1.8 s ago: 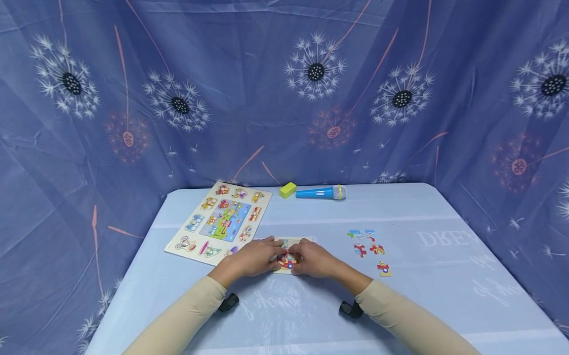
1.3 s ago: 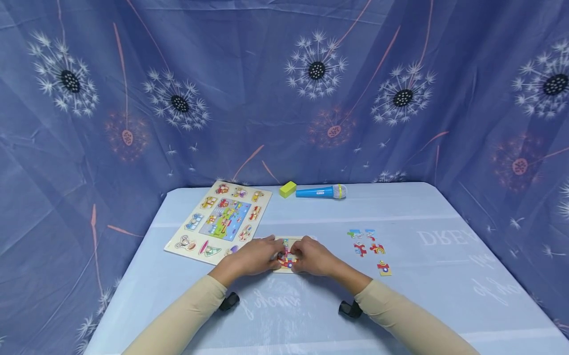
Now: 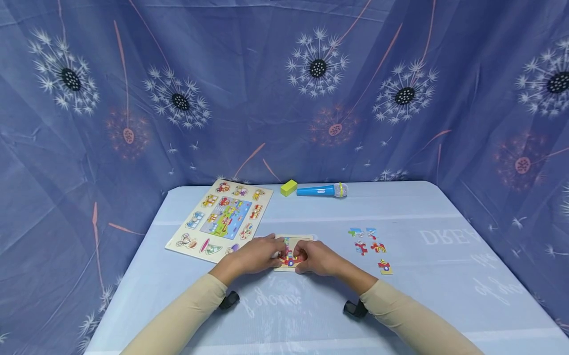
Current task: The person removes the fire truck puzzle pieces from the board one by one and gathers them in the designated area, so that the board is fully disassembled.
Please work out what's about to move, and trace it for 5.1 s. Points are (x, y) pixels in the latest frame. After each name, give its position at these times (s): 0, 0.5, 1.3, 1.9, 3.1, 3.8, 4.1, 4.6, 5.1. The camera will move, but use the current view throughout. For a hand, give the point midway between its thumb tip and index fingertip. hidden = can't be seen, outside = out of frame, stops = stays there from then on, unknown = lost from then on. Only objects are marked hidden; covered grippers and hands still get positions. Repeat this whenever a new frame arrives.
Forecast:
red puzzle piece with a wheel: (291, 261) (291, 261) (347, 264) (364, 267) hidden (369, 266) stops
right hand: (296, 267) (297, 267) (352, 268) (370, 272) (293, 243) (284, 247) (284, 247) (284, 246) (287, 244)

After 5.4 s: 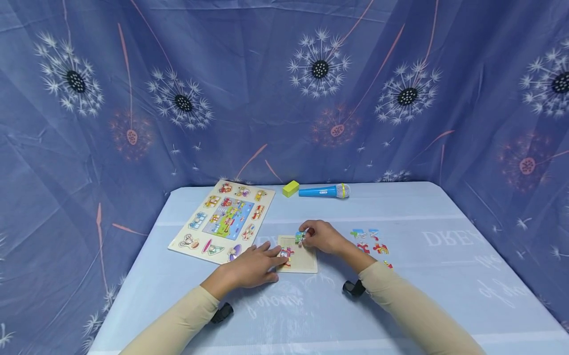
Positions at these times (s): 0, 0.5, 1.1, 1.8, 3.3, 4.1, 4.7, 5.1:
green and blue puzzle piece: (300, 238) (342, 230) stops
pink, white and red puzzle piece: (286, 252) (286, 252) (286, 252) (286, 252) (286, 253) (290, 250) (315, 245) (346, 243)
left hand: (283, 273) (284, 272) (284, 271) (282, 269) (284, 253) (283, 254) unknown
right hand: (302, 239) (344, 231) (344, 234) (336, 227) (289, 258) (289, 256) (316, 247) (348, 246)

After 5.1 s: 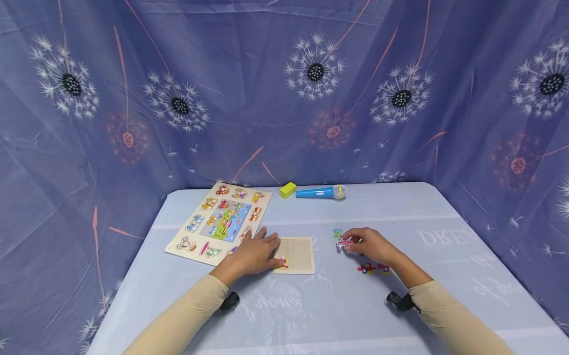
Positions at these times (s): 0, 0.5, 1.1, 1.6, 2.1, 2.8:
right hand: (345, 246) (345, 250) (323, 244) (290, 261) (287, 271) (286, 269)

